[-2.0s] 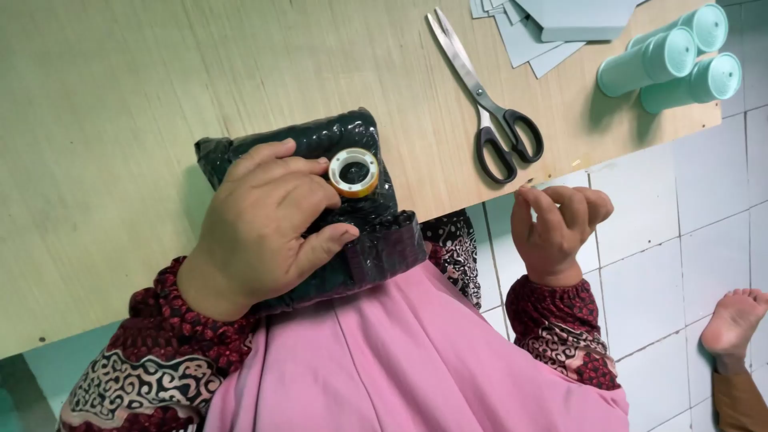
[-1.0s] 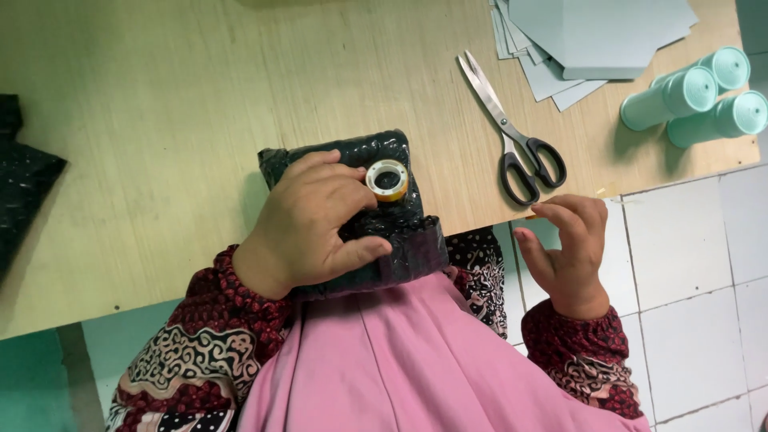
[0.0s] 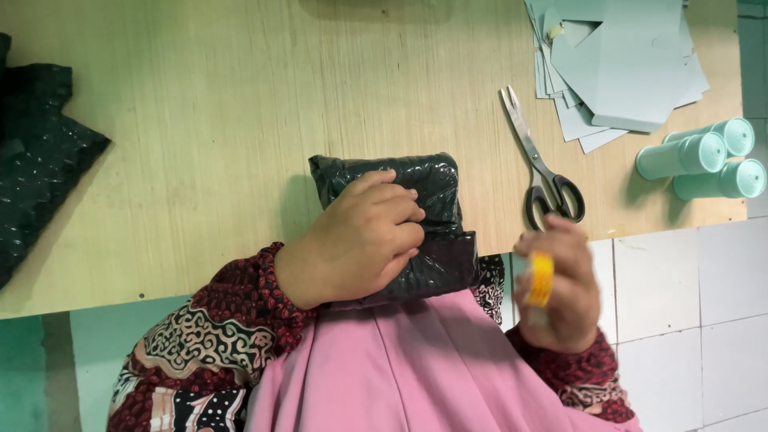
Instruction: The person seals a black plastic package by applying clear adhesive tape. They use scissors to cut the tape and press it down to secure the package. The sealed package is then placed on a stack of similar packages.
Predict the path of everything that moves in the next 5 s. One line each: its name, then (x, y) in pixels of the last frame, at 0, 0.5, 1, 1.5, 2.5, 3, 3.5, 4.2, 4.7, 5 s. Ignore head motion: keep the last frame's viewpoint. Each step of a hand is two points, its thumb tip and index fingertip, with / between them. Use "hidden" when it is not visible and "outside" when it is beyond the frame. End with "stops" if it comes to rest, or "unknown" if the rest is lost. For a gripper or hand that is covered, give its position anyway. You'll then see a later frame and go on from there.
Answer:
small tape roll with yellow core: (539, 280) (445, 297) (441, 288) (438, 281) (470, 225) (482, 233) (498, 217) (479, 220) (473, 212) (479, 214)
left hand: (413, 243)/(406, 247) (425, 244)/(442, 206) (432, 204)/(420, 207) (431, 240)/(426, 230) (435, 251)/(436, 210) (429, 252)/(437, 215) (427, 252)/(437, 217) (437, 251)/(433, 223) (430, 239)/(439, 201) (419, 228)/(424, 216)
right hand: (523, 280)/(517, 279) (447, 309)/(446, 300) (443, 302)/(440, 289) (440, 298)/(438, 282) (467, 247)/(459, 234) (471, 253)/(482, 238) (472, 228)/(499, 229) (453, 224)/(491, 201) (453, 219)/(492, 197) (458, 225)/(497, 203)

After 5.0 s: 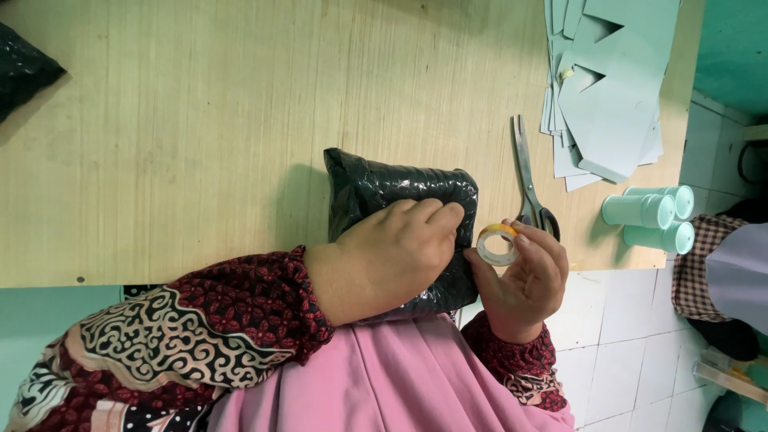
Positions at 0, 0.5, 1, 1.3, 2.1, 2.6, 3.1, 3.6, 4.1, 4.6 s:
small tape roll with yellow core: (498, 244) (486, 235) (484, 233) (483, 232) (480, 228) (482, 273) (507, 283) (489, 254) (485, 250) (481, 249)
left hand: (433, 246)/(444, 236) (437, 234)/(429, 246) (442, 239)/(430, 249) (440, 242)/(429, 250) (445, 247)/(443, 239) (445, 250)/(442, 242) (441, 235)/(443, 250) (430, 239)/(423, 262) (442, 247)/(430, 261) (441, 256)/(438, 249)
right hand: (471, 248)/(522, 238) (469, 239)/(497, 222) (471, 238)/(487, 215) (472, 239)/(483, 212) (487, 230)/(484, 210) (496, 265)/(482, 254) (528, 280)/(524, 271) (503, 251)/(505, 245) (495, 249)/(496, 240) (486, 251)/(490, 235)

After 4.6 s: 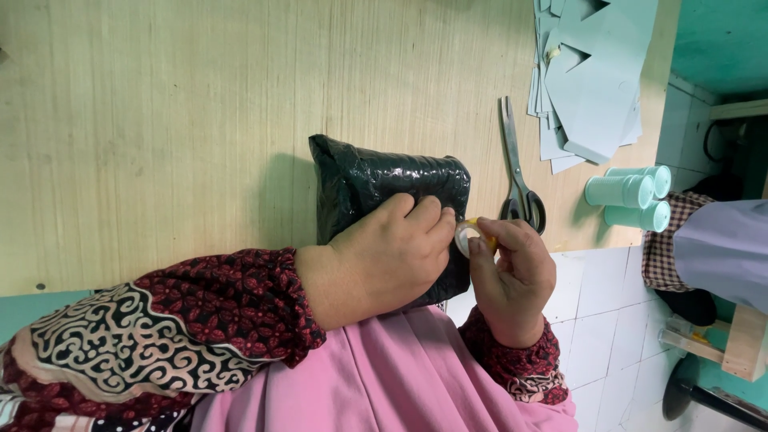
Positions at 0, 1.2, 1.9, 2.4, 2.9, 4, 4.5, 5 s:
small tape roll with yellow core: (474, 238) (481, 299) (475, 309) (471, 306) (471, 317) stops
black bubble-wrap package: (391, 226) (390, 223) (399, 232) (400, 233) (408, 240) (414, 241) (419, 250) (412, 248)
left hand: (434, 247)/(431, 239) (431, 233)/(422, 254) (433, 237)/(446, 256) (443, 242)/(439, 252) (446, 244)/(445, 255) (437, 268)/(458, 254) (443, 272)/(457, 274) (431, 281)/(451, 268)
right hand: (479, 239)/(484, 224) (491, 293)/(487, 288) (471, 302)/(471, 286) (457, 303)/(469, 278) (460, 304)/(461, 288) (457, 310)/(459, 292) (508, 292)/(532, 265) (524, 229)/(529, 205)

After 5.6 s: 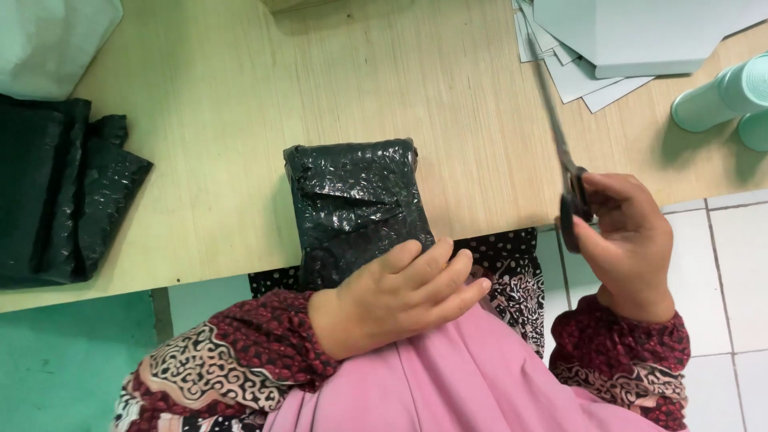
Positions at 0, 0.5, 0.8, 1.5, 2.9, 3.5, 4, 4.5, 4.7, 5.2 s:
small tape roll with yellow core: (427, 276) (414, 274) (399, 255) (391, 255) (337, 246) (346, 215) (341, 218) (326, 192) (336, 218) (410, 225)
black-handled scissors: (569, 170) (547, 258) (546, 273) (508, 248) (528, 169) (508, 141) stops
black bubble-wrap package: (359, 214) (359, 214) (359, 214) (359, 214) (359, 214) (352, 210) (349, 209) (338, 216) stops
left hand: (465, 282)/(483, 282) (435, 294)/(431, 252) (416, 284)/(411, 238) (412, 285)/(402, 242) (358, 276)/(342, 237) (345, 240)/(357, 201) (335, 240)/(343, 200) (317, 226)/(313, 124) (331, 248)/(313, 126) (308, 320)/(287, 239)
right hand: (566, 214)/(590, 178) (577, 294)/(585, 231) (581, 292)/(583, 246) (554, 269)/(537, 226) (555, 211)/(581, 210) (482, 204)/(476, 179) (389, 261)/(383, 188) (367, 234)/(342, 193) (341, 224)/(283, 211) (385, 216)/(370, 206)

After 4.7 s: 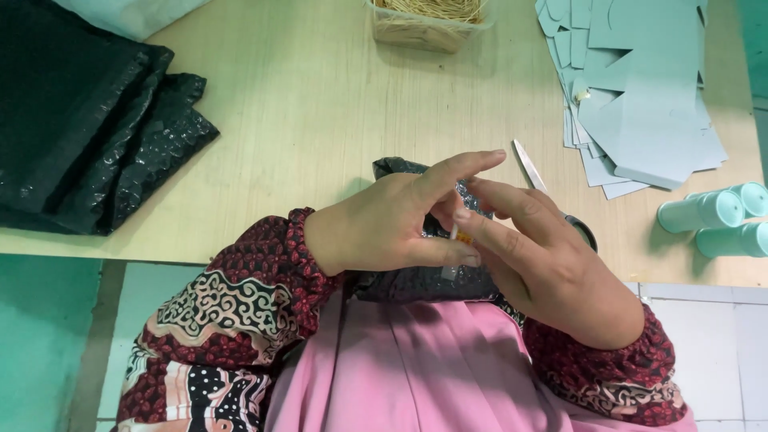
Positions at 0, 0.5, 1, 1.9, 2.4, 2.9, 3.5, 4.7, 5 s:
small tape roll with yellow core: (463, 234) (504, 253) (459, 244) (431, 323) (429, 321) (435, 323) (446, 271) (457, 268) (458, 264)
black bubble-wrap package: (426, 235) (426, 235) (425, 230) (433, 235) (425, 236) (420, 237) (410, 237) stops
left hand: (475, 258)/(502, 155) (406, 323)/(395, 242) (410, 260)/(404, 238) (416, 198)/(446, 187) (410, 231)/(428, 224) (412, 290)/(422, 229) (403, 269)/(414, 230) (402, 263)/(401, 249) (402, 265)/(399, 257)
right hand: (487, 239)/(459, 216) (502, 242)/(499, 231) (461, 228)/(446, 223) (436, 307)/(422, 304) (434, 304)/(409, 280) (439, 310)/(422, 304) (461, 251)/(446, 253) (459, 249)/(457, 253) (448, 265)/(455, 244)

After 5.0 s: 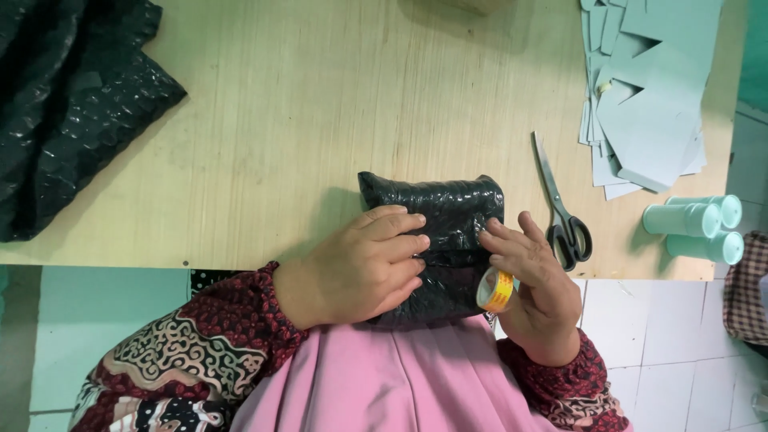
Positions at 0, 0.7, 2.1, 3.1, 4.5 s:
small tape roll with yellow core: (496, 289) (472, 258) (454, 246) (454, 242) (451, 253)
left hand: (425, 280)/(419, 268) (425, 278)/(406, 268) (423, 276)/(405, 265) (428, 310)/(405, 281) (419, 287)/(401, 274)
right hand: (483, 289)/(493, 266) (485, 254)/(489, 235) (453, 263)/(444, 263) (452, 258)/(445, 258) (450, 271)/(437, 274)

